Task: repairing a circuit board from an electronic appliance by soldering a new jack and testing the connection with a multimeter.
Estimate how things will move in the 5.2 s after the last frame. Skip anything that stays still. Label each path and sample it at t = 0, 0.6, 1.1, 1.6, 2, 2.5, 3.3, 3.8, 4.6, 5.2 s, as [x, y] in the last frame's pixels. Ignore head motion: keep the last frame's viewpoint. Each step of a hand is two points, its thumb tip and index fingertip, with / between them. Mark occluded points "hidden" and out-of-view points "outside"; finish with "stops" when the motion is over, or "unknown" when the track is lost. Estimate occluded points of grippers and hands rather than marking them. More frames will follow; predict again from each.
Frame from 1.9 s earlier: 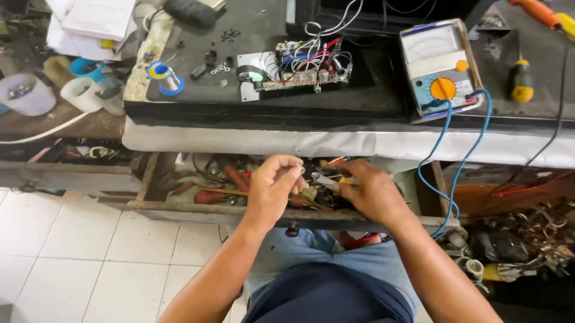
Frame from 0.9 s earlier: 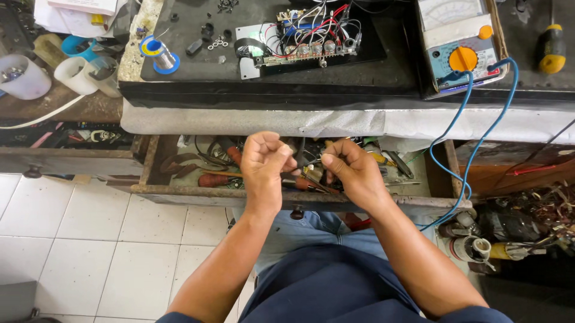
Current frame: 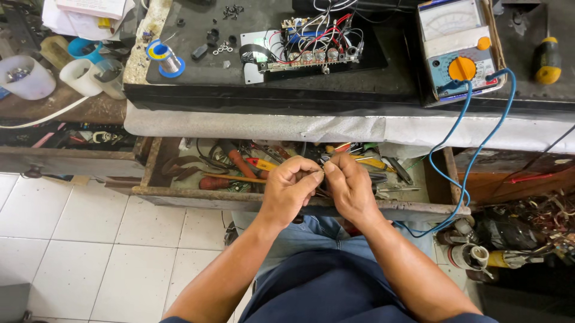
thin black wire with stripped end: [322, 168] [321, 174] [327, 175] [295, 215] [302, 186] [321, 164] [325, 166] stops
left hand: [322, 174]/[323, 173] [318, 174]/[321, 174] [324, 186]/[326, 192] [291, 213]/[290, 219] [305, 189]/[305, 188] [319, 167]/[321, 163] [324, 170]/[326, 168] [326, 173]/[329, 172] stops
right hand: [329, 162]/[328, 173] [323, 176]/[326, 170] [338, 176]/[346, 189] [550, 44]/[551, 31] [545, 24]/[546, 26] [348, 167]/[343, 161] [338, 170]/[337, 163] [334, 175]/[337, 162] [332, 176]/[334, 161] [338, 173]/[342, 161]

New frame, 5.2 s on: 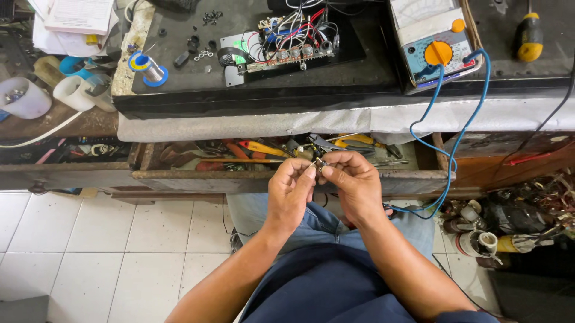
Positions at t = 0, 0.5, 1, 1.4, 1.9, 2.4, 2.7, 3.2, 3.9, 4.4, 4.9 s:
green circuit board with wires and faceplate: [280, 48] [280, 48] [311, 47] [316, 48] [316, 41] [318, 46] [322, 44] [320, 44] [320, 50] [317, 49] [305, 48]
thin black wire with stripped end: [313, 163] [300, 139] [260, 133] [263, 132] [263, 132] [267, 128] [268, 125] [271, 127] [273, 127] [272, 124] [265, 116]
small black jack socket: [320, 163] [339, 123] hidden hidden hidden hidden hidden hidden hidden hidden hidden
left hand: [313, 170]/[315, 167] [298, 145]/[301, 146] [305, 38]/[301, 39] [310, 38]/[306, 43] [310, 41]/[306, 46] [314, 42]/[312, 43] [315, 42]/[313, 43] [317, 49]/[315, 50] [320, 50]/[317, 50] [316, 44]/[317, 46] [304, 1]/[298, 16]
right hand: [324, 168]/[327, 156] [344, 130]/[347, 121] [327, 69]/[332, 54] [321, 65]/[325, 55] [316, 66]/[313, 60] [347, 67]/[347, 57] [328, 65]/[318, 80] [320, 68]/[326, 69] [317, 74]/[323, 77] [340, 68]/[346, 46] [328, 43]/[328, 38]

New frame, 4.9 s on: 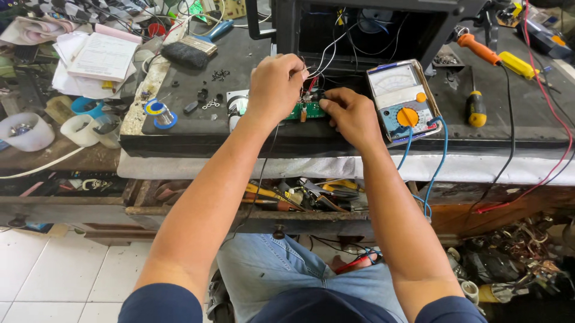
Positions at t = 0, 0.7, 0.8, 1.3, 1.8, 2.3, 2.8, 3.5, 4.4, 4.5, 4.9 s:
thin black wire with stripped end: [267, 158] [268, 161] [268, 160] [267, 162] [268, 163] [272, 164] [279, 160] stops
left hand: [305, 72]/[300, 82] [299, 85]/[302, 83] [299, 85]/[300, 83] [303, 91]/[304, 87] [307, 96]/[307, 91] [308, 105]/[307, 87] [307, 99]/[306, 81] [309, 98]/[300, 79] [307, 98]/[304, 87] [306, 96]/[306, 88] [303, 91]/[305, 89]
right hand: [322, 103]/[322, 99] [311, 100]/[317, 90] [308, 99]/[318, 89] [313, 99]/[316, 91] [308, 92]/[312, 88] [312, 100]/[314, 97] [311, 102]/[315, 101] [320, 86]/[326, 99] [312, 78]/[315, 87] [311, 81]/[314, 90] [311, 81]/[311, 93]

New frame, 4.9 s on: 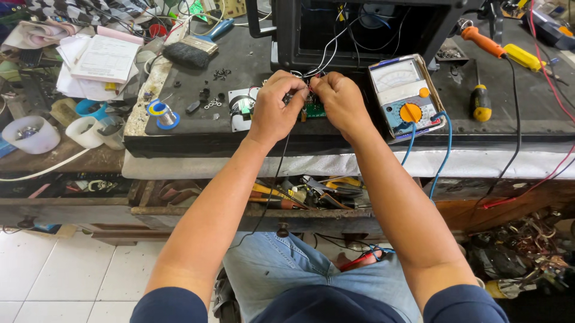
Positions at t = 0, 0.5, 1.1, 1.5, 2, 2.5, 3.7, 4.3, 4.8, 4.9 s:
left hand: [306, 89]/[307, 86] [301, 88]/[303, 93] [303, 88]/[304, 91] [301, 88]/[301, 93] [301, 87]/[303, 91] [307, 102]/[307, 105] [307, 109]/[304, 109] [303, 106]/[302, 109] [309, 106]/[310, 107] [308, 102]/[312, 103]
right hand: [314, 78]/[313, 91] [303, 95]/[309, 76] [309, 80]/[313, 87] [311, 76]/[316, 101] [310, 84]/[310, 90] [300, 103]/[299, 78] [302, 96]/[313, 98] [323, 112]/[330, 102] [317, 111]/[323, 104] [316, 109]/[322, 102]

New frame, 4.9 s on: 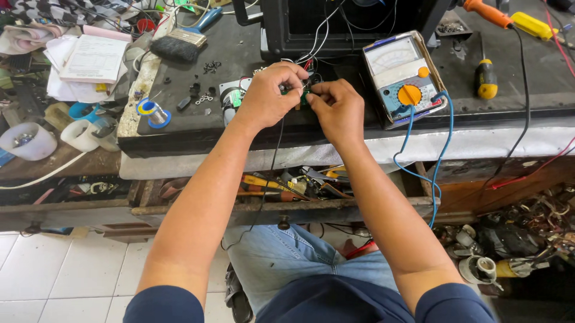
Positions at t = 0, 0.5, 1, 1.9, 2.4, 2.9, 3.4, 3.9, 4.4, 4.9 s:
right hand: [309, 97]/[314, 89] [309, 92]/[313, 86] [309, 91]/[310, 86] [310, 88]/[310, 88] stops

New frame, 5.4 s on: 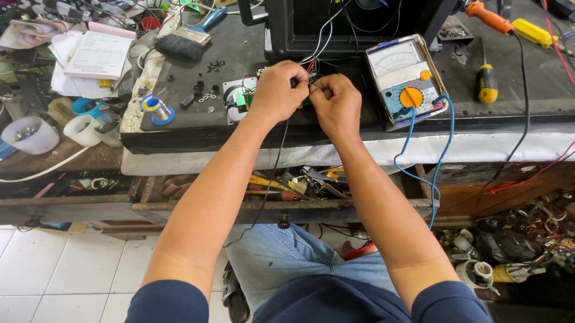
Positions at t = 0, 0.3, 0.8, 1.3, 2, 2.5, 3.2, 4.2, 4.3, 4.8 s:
green circuit board with wires and faceplate: [306, 100] [307, 101] [281, 93] stops
thin black wire with stripped end: [279, 156] [279, 157] [279, 158] [280, 157] [275, 156] [335, 168] [370, 217] [331, 182] [329, 184] [323, 186]
left hand: [305, 83]/[307, 86] [304, 83]/[307, 86] [305, 85]/[307, 86] [302, 85]/[305, 90] [289, 74]/[293, 74] [331, 171]/[339, 169] [371, 216]/[367, 223] [328, 187]/[328, 189] [326, 187]/[326, 188] [317, 191]/[322, 193]
right hand: [314, 87]/[315, 87] [314, 87]/[315, 87] [335, 81]/[333, 81] [340, 91]/[338, 91] [337, 127]/[337, 131] [395, 183]/[401, 155] [414, 182]/[423, 155] [415, 99]/[427, 93] [411, 100]/[424, 94] [493, 136]/[491, 144]

